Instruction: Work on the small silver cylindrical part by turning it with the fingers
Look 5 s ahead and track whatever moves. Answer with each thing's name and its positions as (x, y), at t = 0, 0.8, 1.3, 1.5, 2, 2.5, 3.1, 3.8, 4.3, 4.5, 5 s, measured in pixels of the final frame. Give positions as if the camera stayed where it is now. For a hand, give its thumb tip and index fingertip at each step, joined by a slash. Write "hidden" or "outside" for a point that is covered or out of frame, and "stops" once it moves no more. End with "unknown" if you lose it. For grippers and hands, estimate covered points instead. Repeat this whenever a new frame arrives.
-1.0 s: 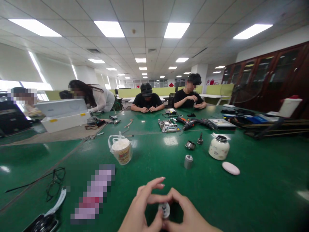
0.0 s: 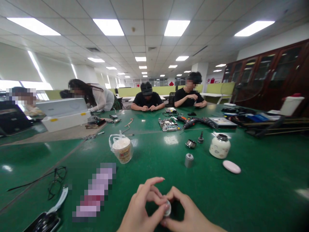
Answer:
left hand: (164, 205)/(164, 180) (150, 185)/(147, 170) (164, 206)/(164, 192) (163, 204)/(165, 191) (163, 206)/(167, 188) (160, 207)/(164, 184) (161, 201)/(162, 184) (145, 182)/(142, 169) (163, 201)/(162, 183) (164, 205)/(167, 189) (164, 219)/(160, 186)
right hand: (164, 223)/(166, 209) (164, 227)/(167, 207) (164, 224)/(167, 208) (164, 224)/(167, 208) (164, 222)/(166, 208) (165, 224)/(168, 208) (163, 223)/(167, 208) (165, 224)/(167, 208) (164, 223)/(168, 209) (164, 224)/(167, 208) (179, 226)/(159, 199)

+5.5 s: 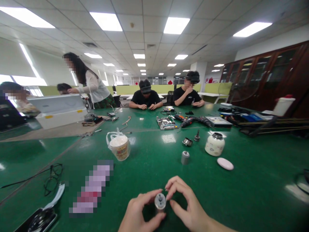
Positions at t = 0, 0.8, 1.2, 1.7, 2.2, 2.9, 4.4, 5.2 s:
left hand: (160, 214)/(163, 193) (159, 213)/(163, 194) (159, 213)/(163, 197) (160, 214)/(163, 194) (160, 215)/(163, 194) (161, 215)/(163, 193) (160, 204)/(159, 186) (142, 181)/(141, 168)
right hand: (171, 202)/(165, 199) (169, 207)/(160, 197) (168, 210)/(158, 198) (168, 204)/(161, 197) (170, 199)/(165, 192) (170, 175)/(170, 173) (166, 213)/(161, 193) (159, 217)/(160, 202)

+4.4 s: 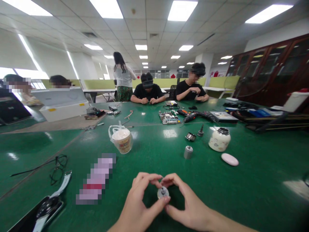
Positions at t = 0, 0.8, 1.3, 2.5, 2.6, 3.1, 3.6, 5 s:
left hand: (163, 197)/(162, 180) (144, 174)/(144, 162) (161, 192)/(164, 177) (164, 208)/(167, 192) (164, 208)/(166, 192) (164, 209)/(167, 192) (165, 209)/(167, 193) (166, 209)/(167, 195)
right hand: (169, 206)/(164, 186) (161, 208)/(163, 195) (162, 207)/(162, 195) (175, 194)/(169, 188) (176, 193)/(169, 184) (177, 191)/(174, 190) (177, 190)/(173, 188) (178, 196)/(175, 194)

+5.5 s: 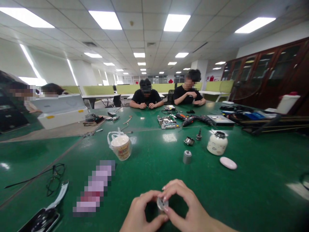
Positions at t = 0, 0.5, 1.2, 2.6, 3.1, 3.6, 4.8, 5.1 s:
left hand: (164, 216)/(166, 200) (164, 218)/(165, 200) (165, 219)/(166, 199) (160, 200)/(164, 191) (147, 178)/(147, 171) (142, 182)/(144, 171) (158, 202)/(167, 181) (159, 200)/(162, 176)
right hand: (169, 209)/(164, 202) (173, 173)/(176, 174) (161, 196)/(173, 208) (164, 218)/(161, 202) stops

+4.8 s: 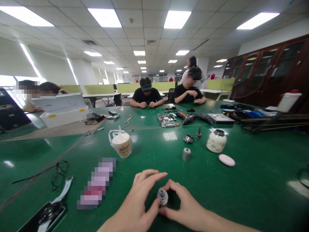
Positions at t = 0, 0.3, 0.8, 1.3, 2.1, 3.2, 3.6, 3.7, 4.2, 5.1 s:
small silver cylindrical motor: (163, 198) (164, 199) (162, 196) (162, 198) (163, 198) (162, 199) (161, 203) (161, 205) (161, 202) (162, 199)
left hand: (158, 195)/(166, 176) (159, 194)/(161, 171) (162, 198)/(161, 173) (147, 172)/(143, 159) (161, 192)/(162, 184) (163, 207)/(160, 182) (164, 211)/(162, 185) (165, 213)/(163, 187) (167, 211)/(164, 191) (166, 209)/(164, 191)
right hand: (162, 212)/(162, 197) (161, 211)/(162, 197) (162, 211)/(163, 198) (161, 212)/(162, 198) (162, 211)/(163, 197) (174, 213)/(163, 195) (170, 214)/(161, 206) (170, 215)/(161, 207) (172, 209)/(166, 201) (173, 171)/(174, 170)

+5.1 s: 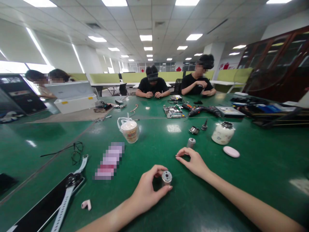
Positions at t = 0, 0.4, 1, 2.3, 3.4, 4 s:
left hand: (169, 186)/(168, 172) (169, 186)/(168, 173) (165, 183)/(166, 168) (153, 161)/(152, 153) (171, 186)/(164, 160) (171, 186)/(164, 161)
right hand: (177, 157)/(177, 156) (175, 157)/(176, 157) (166, 181)/(168, 169) (164, 188)/(164, 178) (176, 170)/(171, 172) (174, 159)/(176, 156)

